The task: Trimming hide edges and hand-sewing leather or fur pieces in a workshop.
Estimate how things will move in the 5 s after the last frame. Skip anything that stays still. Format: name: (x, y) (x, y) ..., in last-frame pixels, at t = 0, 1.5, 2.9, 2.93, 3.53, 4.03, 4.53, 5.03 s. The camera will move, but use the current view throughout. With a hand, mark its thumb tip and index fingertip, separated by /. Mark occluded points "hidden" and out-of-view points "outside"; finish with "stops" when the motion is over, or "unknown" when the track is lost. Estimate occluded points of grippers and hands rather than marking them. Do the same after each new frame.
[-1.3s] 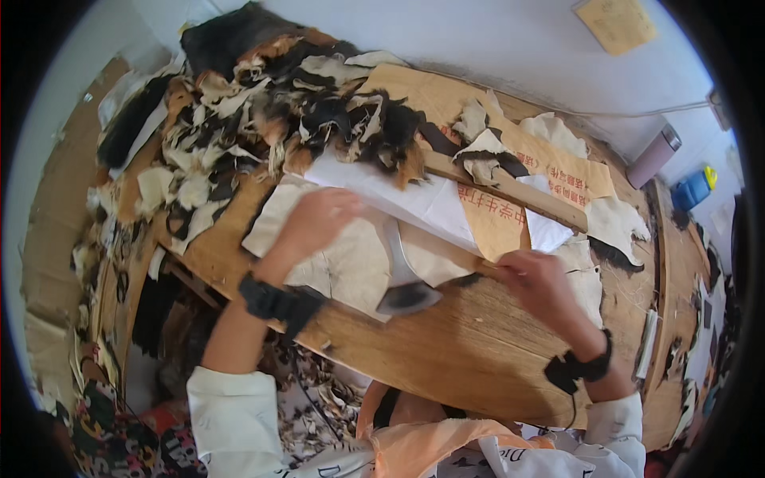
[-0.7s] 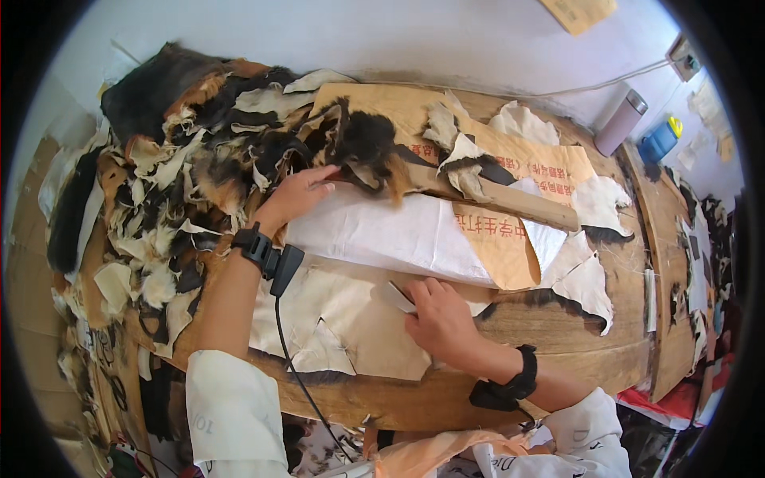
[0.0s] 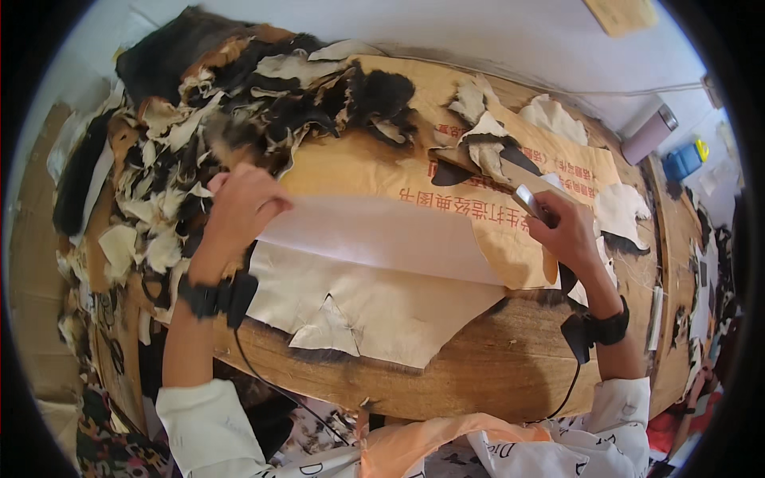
silver half-moon leather knife: (533, 206) (316, 302) (503, 245) (516, 249) (622, 219) (606, 187) (604, 219) (604, 274)
tan paper pattern with red lettering: (418, 179) (419, 217) (419, 217) (419, 217) (421, 196) (450, 196) (493, 212) (515, 217)
flat wooden stick: (496, 177) (496, 177) (496, 177) (496, 177) (496, 177) (540, 160) (560, 199) (578, 205)
left hand: (276, 211)/(280, 198) (301, 335)/(297, 335) (376, 354)/(377, 348) (396, 344)/(397, 337) (528, 229)/(517, 224) (547, 257)/(545, 249) (559, 291)/(573, 281) (561, 290)/(571, 277)
right hand: (534, 221)/(535, 202) (310, 330)/(307, 327) (517, 255)/(509, 247) (532, 256)/(526, 248) (614, 234)/(616, 225) (593, 202)/(596, 189) (596, 232)/(597, 223) (598, 288)/(598, 289)

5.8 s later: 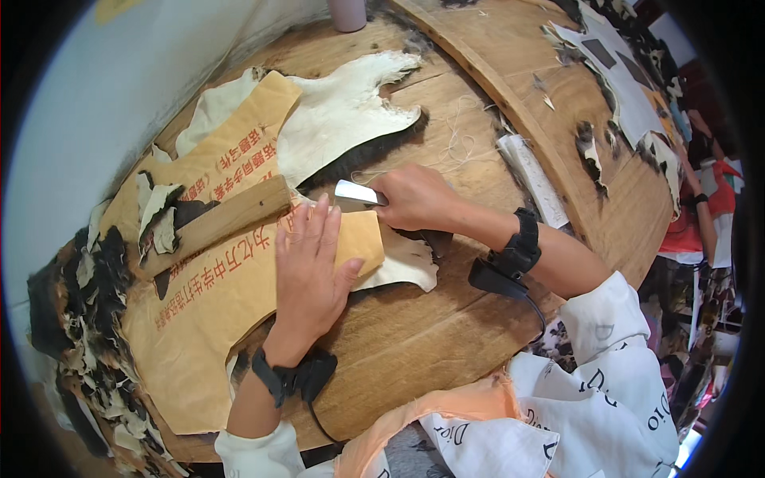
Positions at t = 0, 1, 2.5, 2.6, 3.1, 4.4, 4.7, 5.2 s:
silver half-moon leather knife: (362, 195) (268, 240) (346, 256) (345, 252) (336, 263) (356, 257) (343, 259) (274, 115)
small black-furred hide offcut: hidden hidden (430, 228) (465, 159) (407, 185) stops
left hand: (347, 259)/(335, 221) (370, 270)/(356, 231) (396, 274)/(376, 246) (392, 264)/(368, 240) (357, 255)/(346, 253) (389, 234)/(362, 241) (363, 238)/(353, 240) (388, 279)/(369, 261)
right hand: (378, 212)/(383, 203) (304, 250)/(313, 217) (429, 217)/(423, 207) (460, 158)/(454, 143) (348, 205)/(339, 196) (423, 158)/(411, 154) (384, 228)/(343, 195) (298, 153)/(291, 178)

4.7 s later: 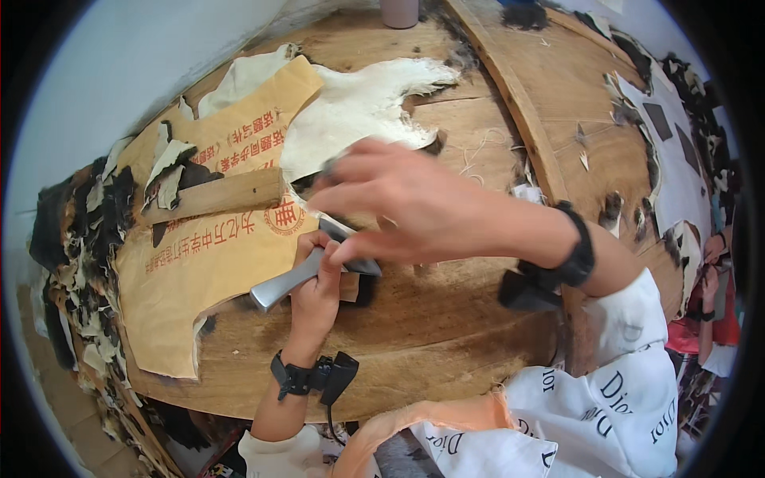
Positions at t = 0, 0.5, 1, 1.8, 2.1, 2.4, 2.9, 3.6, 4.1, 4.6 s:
silver half-moon leather knife: (313, 265) (252, 125) (319, 248) (348, 259) (321, 266) (279, 264) (245, 256) (540, 173) (591, 322) (322, 194)
small black-furred hide offcut: (386, 215) (386, 215) (386, 215) (386, 215) (386, 215) (386, 215) (386, 215) (409, 222) hidden hidden
thin black fur strip: hidden hidden (292, 297) (311, 302) (304, 308) (295, 315) (238, 349) hidden hidden hidden
left hand: (337, 252)/(330, 249) (351, 298)/(340, 274) (349, 315)/(343, 299) (335, 313)/(334, 303) (323, 307)/(331, 304) (291, 321)/(295, 313) (225, 369)/(211, 357) (392, 230)/(388, 195) (427, 413)/(451, 395) (159, 308)/(166, 300)
right hand: (350, 253)/(319, 210) (265, 170)/(263, 189) (309, 282)/(303, 282) (336, 291)/(326, 291) (313, 296)/(304, 295) (286, 292)/(280, 288) (257, 288)/(252, 286) (510, 203)/(514, 196) (571, 338)/(578, 333) (329, 215)/(345, 208)

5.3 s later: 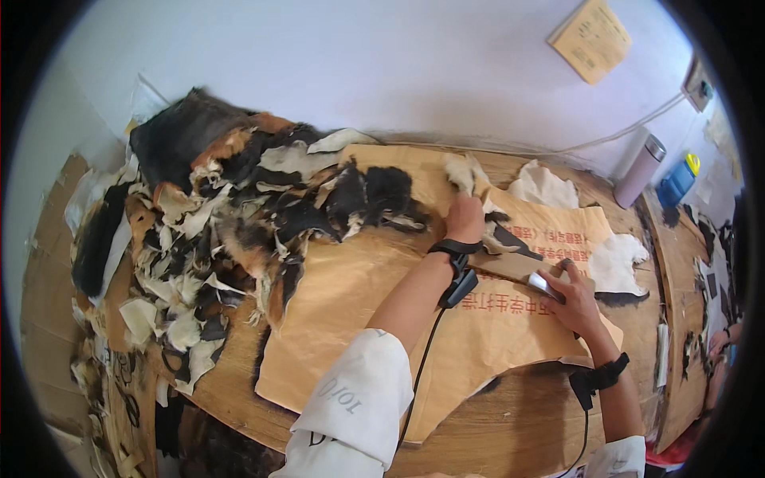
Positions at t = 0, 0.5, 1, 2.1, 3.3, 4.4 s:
silver half-moon leather knife: (546, 286) (558, 284) (538, 265) (507, 270) (510, 273) (624, 336)
flat wooden stick: (508, 265) (486, 251) (483, 252) (467, 256) (471, 256) (650, 339)
bunch of cream and black fur scraps: (472, 197) (383, 187) (223, 272) hidden hidden hidden
black and brown fur scrap: (392, 197) (392, 197) (392, 197) (385, 202) (225, 231) hidden
left hand: (483, 214)/(478, 207) (400, 196)/(392, 185) (243, 261)/(241, 252) (372, 215)/(371, 203) (197, 232)/(196, 237) (261, 351)/(251, 336)
right hand: (551, 304)/(547, 274) (560, 305)/(556, 274) (540, 285)/(536, 258) (504, 288)/(502, 254) (505, 294)/(505, 262) (616, 343)/(621, 339)

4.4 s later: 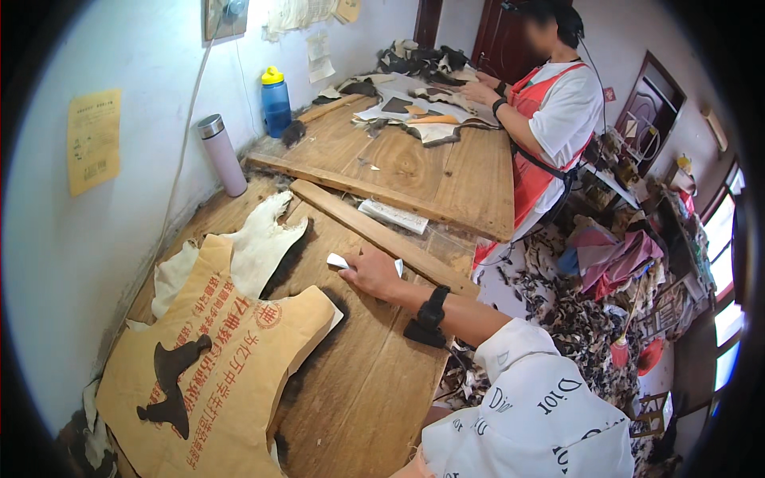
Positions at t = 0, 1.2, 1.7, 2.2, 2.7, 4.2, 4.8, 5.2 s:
silver half-moon leather knife: (342, 262) hidden hidden hidden hidden (361, 289) (361, 289) hidden
tan paper pattern with red lettering: (203, 370) (181, 316) (152, 341) (120, 370) (120, 370) (120, 370) (213, 410) (330, 434)
large black, brown and white fur hide: (265, 239) (183, 378) (186, 370) (183, 392) (166, 417) (276, 416) (287, 397) (277, 367)
dark axe-shaped blade: (176, 361) (176, 361) (176, 361) (176, 361) (176, 361) (176, 361) (223, 340) (234, 395)
right hand: (342, 275)/(345, 264) (234, 275)/(233, 272) (275, 237)/(278, 235) (301, 215)/(304, 217) (250, 364)/(213, 361) (346, 356)/(345, 354) (370, 410)/(380, 402) (330, 263)/(331, 259)

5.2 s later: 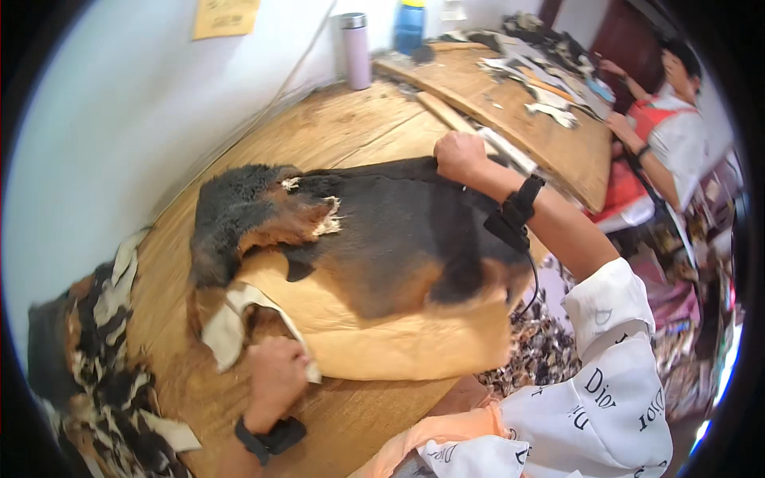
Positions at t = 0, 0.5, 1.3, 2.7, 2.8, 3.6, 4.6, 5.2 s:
tan paper pattern with red lettering: (382, 335) (409, 314) (293, 250) (293, 250) (293, 250) (302, 258) (300, 244) (300, 244)
large black, brown and white fur hide: (371, 239) (321, 254) (305, 260) (298, 404) (298, 404) (287, 408) (266, 396) (266, 396)
dark axe-shaped blade: (299, 265) (291, 289) stops
left hand: (307, 356)/(301, 356) (355, 348)/(348, 349) (145, 421)/(143, 413) (190, 350)/(169, 338) (194, 352)/(172, 339) (190, 370)/(174, 358) (160, 402)/(150, 387) (347, 372)/(352, 327)
right hand: (448, 163)/(447, 162) (368, 148)/(367, 141) (442, 238)/(394, 219) (354, 132)/(333, 111) (361, 143)/(339, 120) (368, 171)/(357, 158) (358, 175)/(347, 161) (346, 239)/(343, 218)

